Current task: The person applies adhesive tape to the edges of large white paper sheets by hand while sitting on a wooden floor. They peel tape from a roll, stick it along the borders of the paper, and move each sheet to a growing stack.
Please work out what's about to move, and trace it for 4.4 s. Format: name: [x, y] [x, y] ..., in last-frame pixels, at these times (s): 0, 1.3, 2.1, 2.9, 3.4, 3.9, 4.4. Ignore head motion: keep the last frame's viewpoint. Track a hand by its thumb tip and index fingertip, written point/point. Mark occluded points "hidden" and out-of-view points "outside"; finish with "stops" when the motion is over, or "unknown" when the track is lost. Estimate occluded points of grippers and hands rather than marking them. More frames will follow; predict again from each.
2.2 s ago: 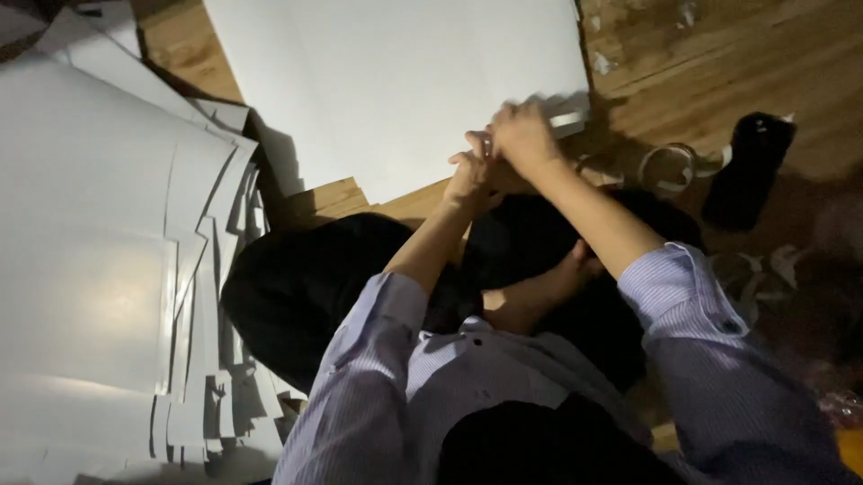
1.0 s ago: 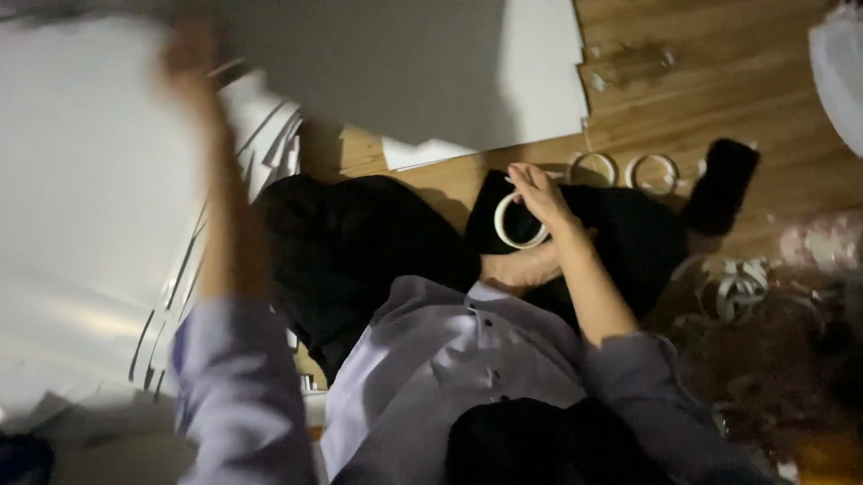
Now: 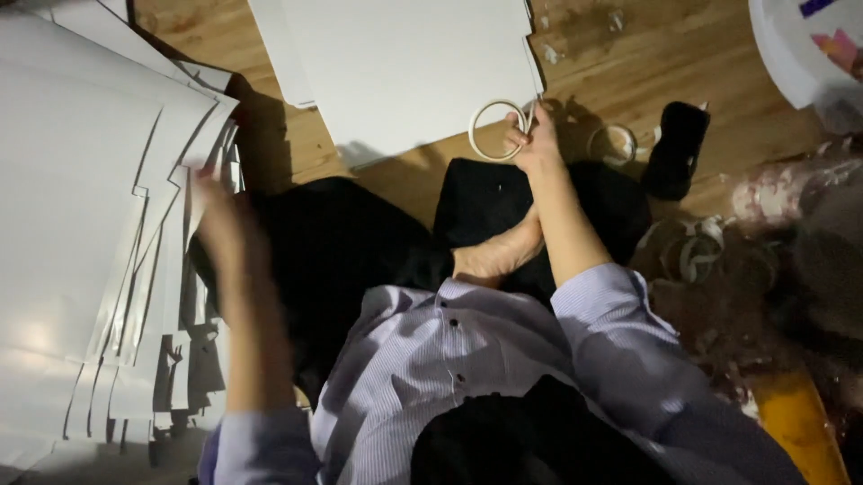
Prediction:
roll of white tape: [498, 131] [491, 164] [482, 166] [393, 175] [407, 203] [409, 207] [393, 188]
left hand: [201, 192]/[195, 182] [395, 189]/[366, 149] [396, 207]/[378, 163] [376, 193]/[368, 189] [376, 178]/[371, 173] [374, 185]/[368, 180] [356, 179]/[332, 160]
right hand: [536, 99]/[517, 113] [506, 118]/[499, 128] [468, 136]/[475, 134] [367, 155]/[369, 150] [385, 179]/[382, 177] [383, 180]/[385, 179] [375, 161]/[368, 157]

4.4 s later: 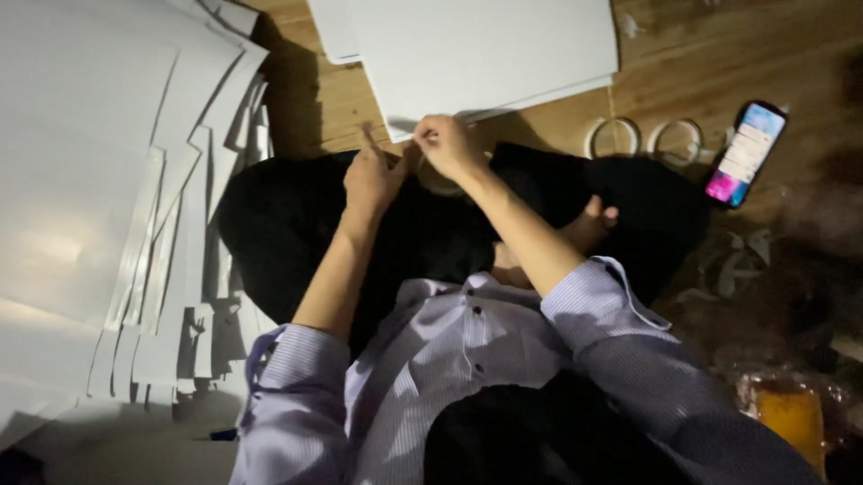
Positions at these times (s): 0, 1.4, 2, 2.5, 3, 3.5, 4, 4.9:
roll of white tape: [441, 172] [434, 151] [433, 153] [472, 132] [509, 124] [508, 129] [507, 130] [525, 129]
left hand: [402, 158]/[377, 134] [421, 201]/[406, 146] [397, 165]/[396, 129] [397, 165]/[395, 126] [396, 173]/[395, 125] [397, 170]/[396, 124] [397, 173]/[396, 126] [449, 147]/[456, 93]
right hand: [425, 140]/[418, 134] [400, 122]/[403, 122] [402, 123]/[405, 124] [435, 113]/[442, 89] [471, 99]/[480, 97] [476, 97]/[482, 100] [475, 98]/[482, 101] [474, 95]/[475, 100]

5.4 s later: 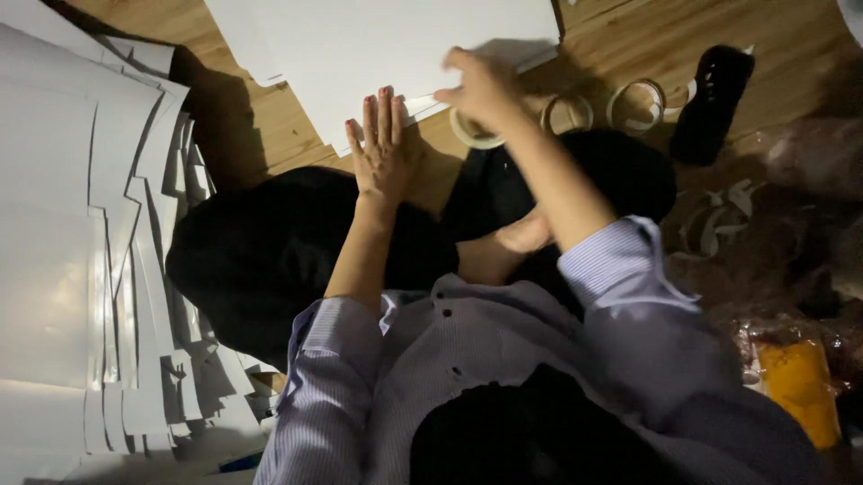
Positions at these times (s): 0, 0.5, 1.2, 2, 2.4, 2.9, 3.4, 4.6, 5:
roll of white tape: [477, 124] [584, 54] [585, 65] [580, 70] [572, 78] [578, 74] [583, 75] [551, 125] [544, 134]
large white paper sheet: [398, 48] [398, 48] [398, 48] [398, 48] [398, 48] [398, 48] [398, 48] [394, 24] outside
left hand: [411, 135]/[395, 98] [429, 147]/[400, 96] [429, 152]/[403, 98] [431, 154]/[403, 99] [457, 141]/[421, 84] [482, 106]/[453, 46] [547, 91]/[552, 38] [333, 115]/[297, 116] [322, 88]/[304, 94]
right hand: [436, 95]/[443, 63] [545, 39]/[550, 39] [554, 35]/[556, 39] [557, 33]/[559, 43] [552, 31]/[551, 44] [551, 34]/[553, 39] [557, 35]/[562, 36] [490, 87]/[525, 34] [476, 103]/[524, 44]

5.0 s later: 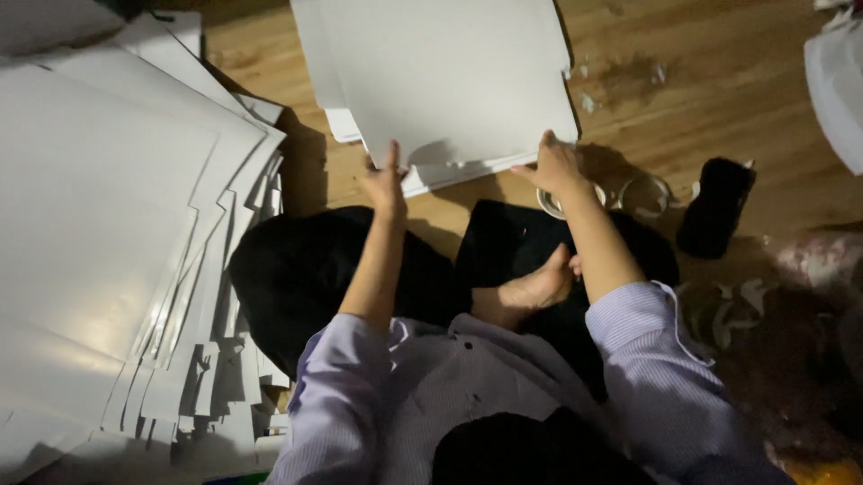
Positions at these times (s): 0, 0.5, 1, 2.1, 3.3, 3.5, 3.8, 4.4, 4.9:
roll of white tape: [564, 199] [573, 189] [572, 202] [459, 178] [441, 182] [440, 181] [441, 182] [457, 165] [564, 117]
large white paper sheet: [445, 74] [367, 135] [394, 135] [438, 102] [421, 93] stops
left hand: [391, 139]/[375, 144] [303, 184]/[298, 176] [329, 202]/[311, 190] [330, 141]/[297, 127] [424, 245]/[409, 195] [421, 236]/[407, 192] [420, 212]/[406, 171] [406, 199]/[406, 166] [400, 200]/[407, 164]
right hand: [509, 167]/[553, 130] [598, 138]/[574, 145] [580, 148]/[569, 160] [444, 161]/[444, 161] [419, 157]/[422, 157] [419, 157]/[422, 157] [421, 157]/[422, 157] [427, 156]/[430, 141] [530, 111]/[533, 108]

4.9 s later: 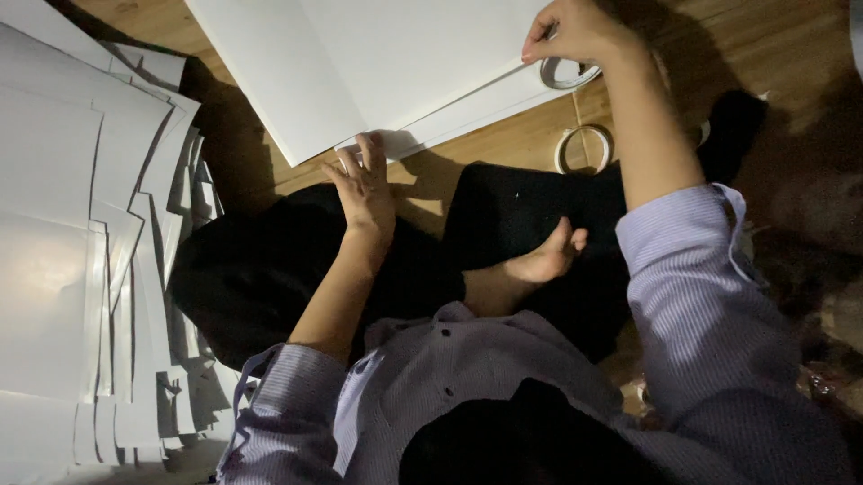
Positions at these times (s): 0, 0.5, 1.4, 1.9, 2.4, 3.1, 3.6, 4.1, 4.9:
roll of white tape: [569, 67] [568, 69] [565, 78] [561, 75] [599, 52] [557, 105] [574, 92] [577, 82] [519, 213]
large white paper sheet: [391, 57] [391, 57] [391, 57] [391, 57] [391, 57] [391, 57] [391, 57] [391, 57] outside
left hand: [371, 179]/[373, 135] [368, 183]/[373, 136] [372, 182]/[374, 136] [345, 205]/[336, 159] [399, 129]/[391, 84] [501, 123]/[516, 80] [506, 112]/[519, 77] [513, 116]/[518, 81] [368, 139]/[302, 135]
right hand: [526, 60]/[529, 55] [528, 50]/[531, 48] [531, 51]/[534, 51] [533, 46]/[538, 47] [558, 36]/[556, 43] [535, 73]/[528, 77] [531, 79]/[530, 75] [508, 76]/[518, 83] [507, 139]/[482, 156]

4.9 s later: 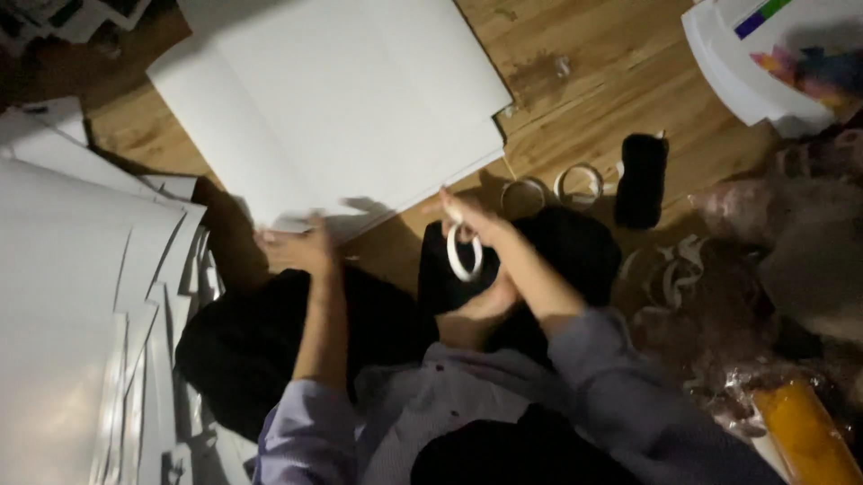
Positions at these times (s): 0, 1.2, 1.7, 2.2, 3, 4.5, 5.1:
roll of white tape: [464, 252] [473, 256] [462, 251] [434, 242] [347, 247] stops
large white paper sheet: [337, 101] [358, 121] [233, 211] [72, 328] stops
left hand: [331, 211]/[278, 215] [254, 182]/[253, 196] unknown
right hand: [438, 193]/[426, 211] [445, 224]/[455, 231] [445, 226]/[449, 221] [400, 231]/[403, 228] [314, 227]/[318, 231] stops

